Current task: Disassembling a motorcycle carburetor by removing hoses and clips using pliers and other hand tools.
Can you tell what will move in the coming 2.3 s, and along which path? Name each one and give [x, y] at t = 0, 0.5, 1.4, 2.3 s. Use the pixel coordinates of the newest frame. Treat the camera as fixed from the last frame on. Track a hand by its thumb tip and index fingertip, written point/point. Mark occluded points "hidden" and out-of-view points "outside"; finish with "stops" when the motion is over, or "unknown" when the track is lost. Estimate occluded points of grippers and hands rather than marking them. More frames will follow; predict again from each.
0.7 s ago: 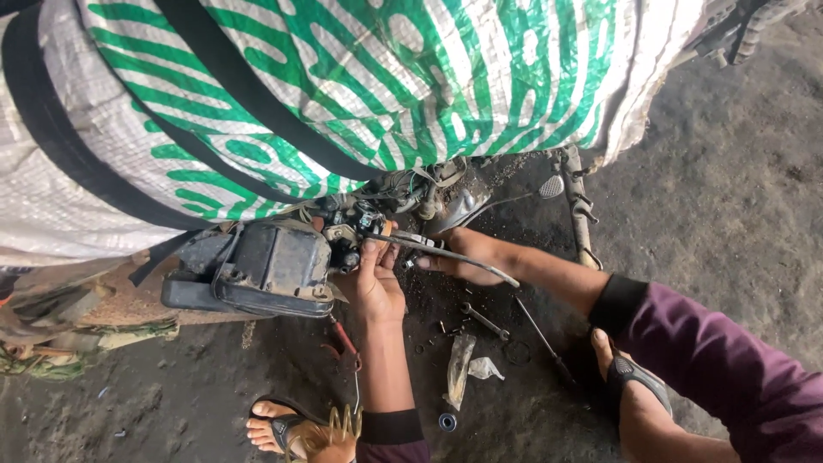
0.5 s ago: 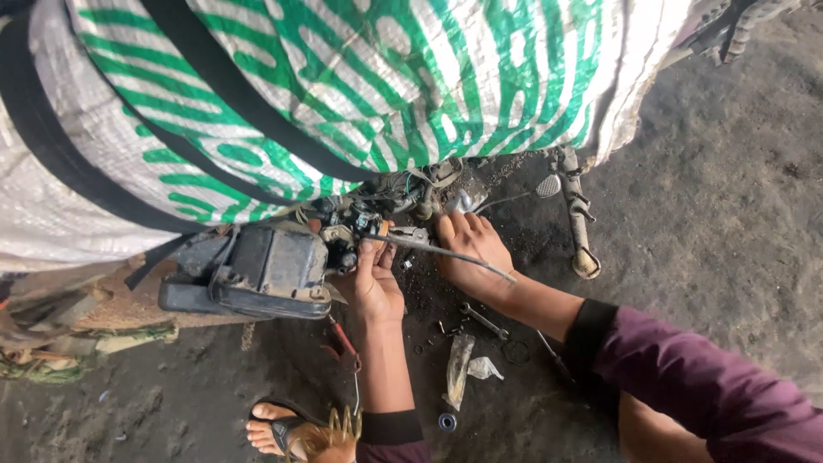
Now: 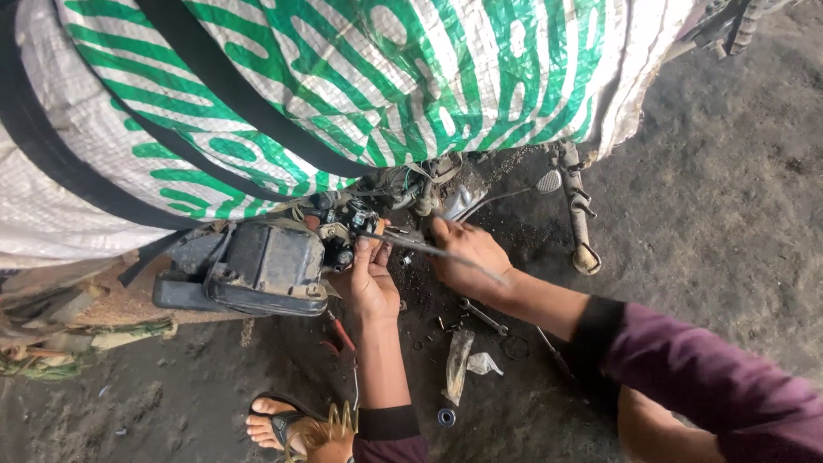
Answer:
metal pliers with greenish handles: [419, 238] [415, 238] [483, 319] [553, 348]
right hand: [432, 254]/[438, 241] [434, 247]/[432, 232] [485, 315]/[491, 306] [384, 227]/[383, 241]

